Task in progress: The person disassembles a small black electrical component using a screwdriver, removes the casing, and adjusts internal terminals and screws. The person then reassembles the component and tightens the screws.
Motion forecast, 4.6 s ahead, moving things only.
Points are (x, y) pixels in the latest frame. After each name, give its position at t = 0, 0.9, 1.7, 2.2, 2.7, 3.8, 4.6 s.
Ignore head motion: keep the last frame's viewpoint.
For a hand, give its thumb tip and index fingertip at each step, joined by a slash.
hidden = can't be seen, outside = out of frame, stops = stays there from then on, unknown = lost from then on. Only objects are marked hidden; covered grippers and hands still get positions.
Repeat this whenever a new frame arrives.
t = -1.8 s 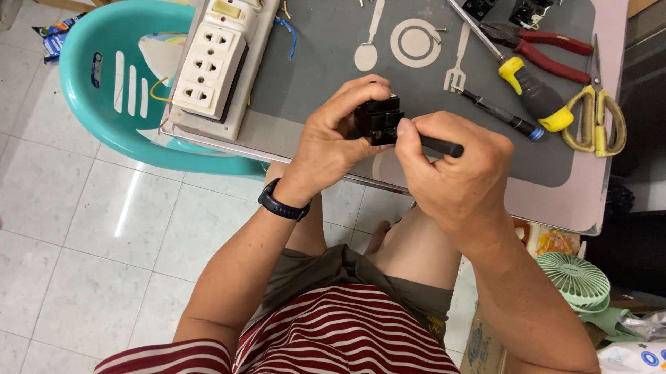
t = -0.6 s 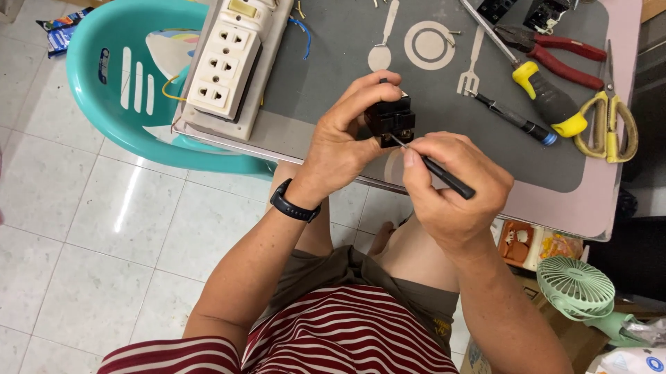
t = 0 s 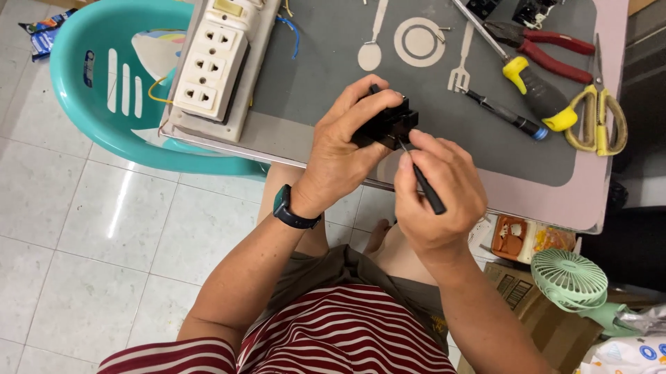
black circuit breaker base with metal terminals: (383, 126) (395, 136) (392, 141) (396, 140) (395, 137) (395, 137) (396, 127)
black breaker cover with white label: (387, 110) (399, 123) (391, 124) (394, 141) (394, 136) (394, 136) (396, 124)
thin black screwdriver: (421, 179) (468, 168) (431, 156) (502, 131) (479, 153) (443, 134) (445, 128)
left hand: (406, 137)/(400, 99) (409, 148)/(415, 106) (382, 144)/(413, 120) (377, 152)/(406, 125) (380, 149)/(410, 120) (390, 146)/(414, 122) (389, 142)/(414, 114)
right hand: (410, 152)/(409, 157) (430, 151)/(450, 118) (399, 155)/(418, 127) (488, 132)/(485, 109) (468, 149)/(479, 138) (430, 136)/(427, 141) (428, 129)/(424, 119)

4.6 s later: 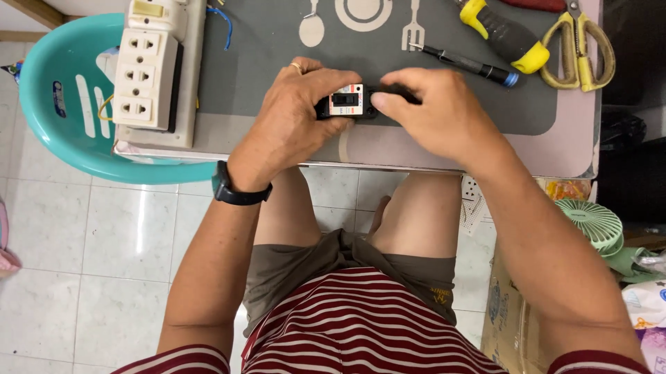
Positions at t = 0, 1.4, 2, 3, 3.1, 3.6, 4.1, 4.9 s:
black circuit breaker base with metal terminals: (348, 103) (368, 116) (376, 95) (339, 91) (338, 87) (338, 91) (356, 113) (358, 116)
black breaker cover with white label: (347, 100) (363, 134) (371, 94) (334, 74) (332, 70) (336, 80) (358, 96) (359, 98)
thin black screwdriver: (401, 93) (427, 151) (434, 134) hidden hidden hidden (381, 118) (398, 131)
left hand: (344, 120)/(360, 85) (371, 165)/(389, 101) (372, 130)/(392, 66) (352, 98)/(351, 49) (350, 94)/(350, 46) (352, 103)/(356, 60) (351, 121)/(360, 58) (345, 124)/(341, 94)
right hand: (380, 99)/(380, 88) (395, 145)/(398, 116) (405, 117)/(413, 100) (612, 216)/(664, 240) (630, 242)/outside (493, 150)/(504, 122) (365, 124)/(393, 99) (373, 127)/(391, 108)

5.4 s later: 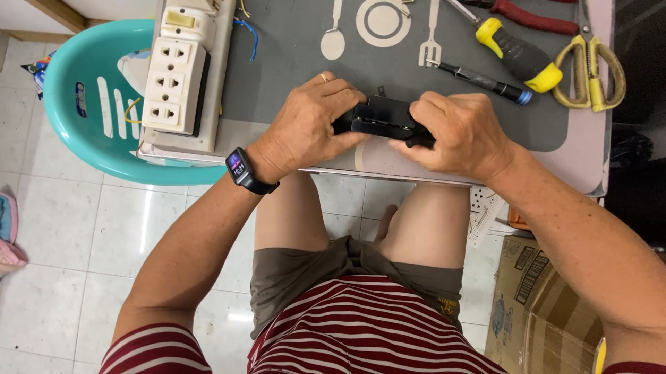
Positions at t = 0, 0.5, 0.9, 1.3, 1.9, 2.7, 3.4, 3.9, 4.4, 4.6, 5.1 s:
black circuit breaker base with metal terminals: (381, 129) (380, 132) (383, 129) (381, 133) (378, 127) (381, 114) (386, 112) stops
black breaker cover with white label: (383, 112) (382, 116) (385, 111) (383, 113) (376, 112) (321, 51) (313, 67) stops
thin black screwdriver: (415, 140) (417, 144) (418, 144) (418, 148) (421, 153) (417, 133) (428, 135) (430, 132) (438, 136) (439, 136) (433, 145)
left hand: (369, 137)/(366, 105) (375, 140)/(362, 113) (374, 135)/(364, 107) (373, 138)/(363, 111) (369, 141)/(379, 79) (325, 77)/(314, 40) (363, 109)/(366, 110) (368, 121)/(368, 120) (360, 137)/(375, 95) (358, 135)/(370, 96) (361, 133)/(367, 116)
right hand: (392, 141)/(415, 123) (389, 140)/(412, 123) (393, 132)/(415, 117) (391, 140)/(417, 123) (399, 140)/(404, 103) (389, 134)/(409, 108) (402, 133)/(412, 108) (407, 129)/(410, 105) (413, 130)/(407, 106) (412, 129)/(408, 111) (416, 127)/(410, 125)

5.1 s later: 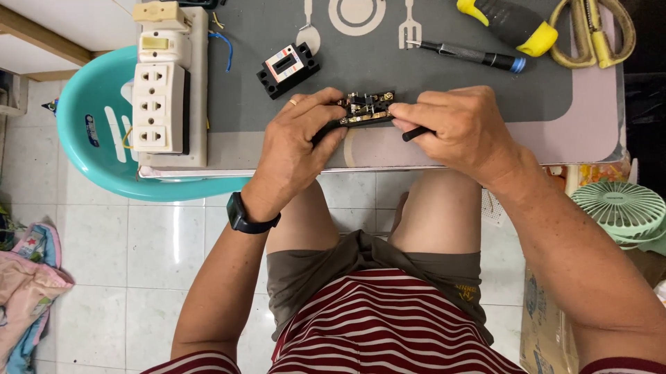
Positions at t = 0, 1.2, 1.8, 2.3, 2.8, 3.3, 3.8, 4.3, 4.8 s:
black circuit breaker base with metal terminals: (367, 108) (363, 111) (364, 111) (363, 111) (364, 111) (371, 110) (374, 107) (373, 105) (392, 104)
thin black screwdriver: (418, 132) (419, 121) (420, 122) (422, 122) (423, 122) (430, 110) (417, 134) (532, 78) (487, 99)
left hand: (343, 130)/(346, 112) (346, 132)/(334, 79) (346, 130)/(338, 95) (346, 130)/(337, 97) (345, 133)/(343, 97) (342, 135)/(337, 95) (369, 140)/(356, 78) (396, 130)/(356, 63) (368, 128)/(383, 75)
right hand: (399, 115)/(392, 114) (387, 115)/(390, 109) (385, 113)/(385, 111) (389, 114)/(389, 112) (390, 113)/(389, 108) (394, 110)/(394, 84) (386, 131)/(400, 109) (508, 85)/(485, 83) (481, 90)/(464, 98)

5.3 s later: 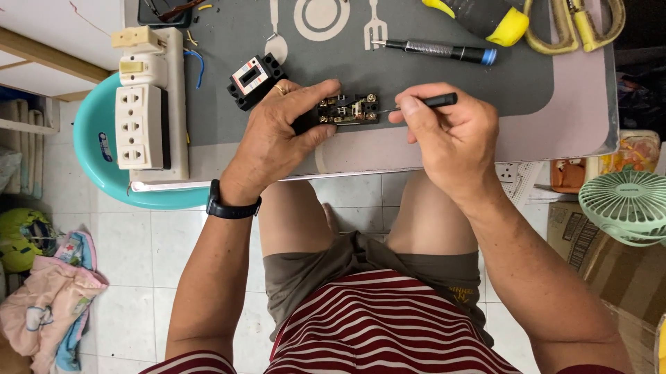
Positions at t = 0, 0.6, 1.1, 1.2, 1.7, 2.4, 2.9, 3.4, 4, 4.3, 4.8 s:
thin black screwdriver: (418, 104) (366, 85) (367, 88) (381, 77) (415, 83) (378, 102) (371, 90) (378, 85) (389, 68) (384, 73) (382, 69)
left hand: (334, 129)/(335, 85) (331, 132)/(334, 85) (332, 132)/(332, 89) (333, 132)/(332, 89) (333, 131)/(331, 88) (332, 133)/(329, 84) (331, 134)/(327, 79) (326, 138)/(318, 81) stops
right hand: (409, 99)/(397, 103) (358, 88)/(379, 106) (350, 93)/(381, 109) (364, 81)/(371, 95) (404, 77)/(397, 94) (367, 99)/(371, 105) (360, 91)/(366, 102) (364, 87)/(370, 94) (379, 66)/(378, 76) (371, 69)/(374, 76) (368, 68)/(372, 76)

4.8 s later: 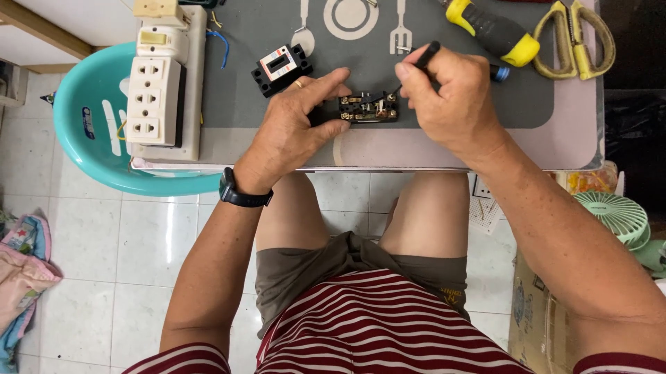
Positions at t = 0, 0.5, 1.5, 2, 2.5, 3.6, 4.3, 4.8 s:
thin black screwdriver: (416, 68) (435, 72) (399, 88) (397, 78) (430, 55) (351, 79) (354, 96) (356, 94)
left hand: (345, 126)/(347, 72) (344, 127)/(346, 73) (345, 126)/(347, 76) (345, 127)/(344, 74) (344, 129)/(342, 73) (340, 131)/(333, 71) stops
right hand: (404, 65)/(405, 73) (424, 67)/(420, 77) (390, 84)/(401, 97) (386, 81)/(404, 95) (412, 51)/(408, 61) (336, 78)/(347, 81) (336, 100)/(350, 102) (340, 96)/(354, 102)

